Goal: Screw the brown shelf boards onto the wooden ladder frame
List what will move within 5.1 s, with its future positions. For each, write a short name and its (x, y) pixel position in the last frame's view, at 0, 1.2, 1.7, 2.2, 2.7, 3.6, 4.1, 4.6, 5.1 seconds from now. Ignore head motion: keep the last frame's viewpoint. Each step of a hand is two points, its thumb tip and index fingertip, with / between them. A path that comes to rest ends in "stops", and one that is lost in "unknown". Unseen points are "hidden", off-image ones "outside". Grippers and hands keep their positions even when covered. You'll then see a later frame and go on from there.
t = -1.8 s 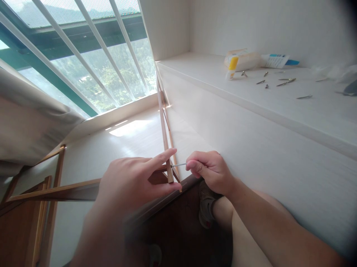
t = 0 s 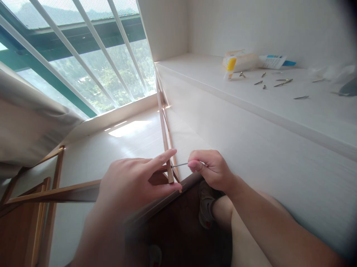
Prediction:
silver hex key: (182, 165) (182, 164) (182, 164) (181, 163) (181, 164) (182, 164) (181, 164) (187, 157) (181, 164)
right hand: (189, 165)/(194, 173) (192, 166)/(193, 173) (192, 165)/(191, 171) (190, 164)/(190, 170) (189, 161)/(197, 181) (191, 165)/(197, 174) (189, 164)/(192, 170) (198, 157)/(202, 172) (190, 164)/(195, 173)

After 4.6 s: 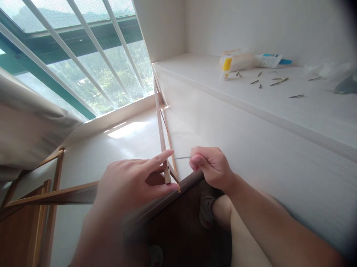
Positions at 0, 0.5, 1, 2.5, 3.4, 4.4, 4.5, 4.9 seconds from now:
silver hex key: (184, 158) (178, 165) (178, 164) (178, 165) (180, 161) (178, 165) stops
right hand: (194, 158)/(199, 172) (187, 165)/(191, 173) (186, 162)/(193, 176) (185, 165)/(187, 171) (190, 161)/(195, 173) (186, 165)/(190, 175) (185, 164)/(192, 177) (186, 162)/(195, 182)

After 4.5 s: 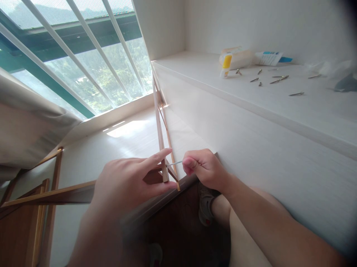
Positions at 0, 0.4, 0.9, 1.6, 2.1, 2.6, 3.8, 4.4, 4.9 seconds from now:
right hand: (184, 163)/(191, 176) (184, 160)/(194, 181) (185, 164)/(191, 174) (184, 163)/(188, 172) (186, 162)/(194, 177) (185, 164)/(192, 173) (183, 158)/(193, 180) (189, 156)/(196, 172) (185, 163)/(190, 173)

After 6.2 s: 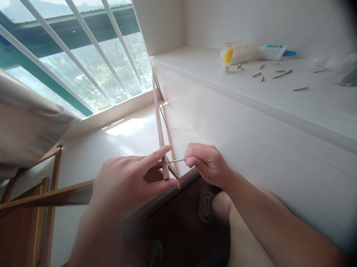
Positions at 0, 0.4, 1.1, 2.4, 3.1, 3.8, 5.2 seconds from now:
right hand: (187, 160)/(193, 169) (185, 161)/(191, 169) (184, 159)/(190, 169) (185, 161)/(181, 165) (190, 156)/(174, 155) (184, 160)/(178, 155) (186, 161)/(182, 162)

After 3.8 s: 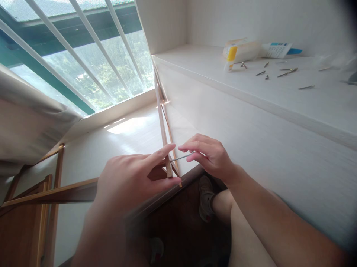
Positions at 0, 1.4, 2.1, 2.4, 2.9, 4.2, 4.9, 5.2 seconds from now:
right hand: (187, 158)/(181, 153) (189, 159)/(185, 160) (192, 148)/(202, 169) (190, 147)/(205, 169) (189, 148)/(202, 165) (189, 148)/(192, 158) (190, 159)/(188, 155) (188, 159)/(190, 160)

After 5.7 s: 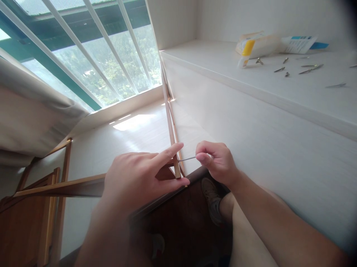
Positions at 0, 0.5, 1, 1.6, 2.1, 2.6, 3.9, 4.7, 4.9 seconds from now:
silver hex key: (189, 159) (198, 163) (190, 153) (192, 163) (192, 160) (193, 158) (191, 154) (186, 154) (188, 154)
right hand: (196, 157)/(202, 163) (199, 149)/(202, 162) (203, 152)/(199, 160) (205, 156)/(202, 168) (205, 151)/(200, 163) (205, 148)/(201, 161) (202, 144)/(201, 156) (197, 147)/(192, 157) (200, 149)/(194, 157)

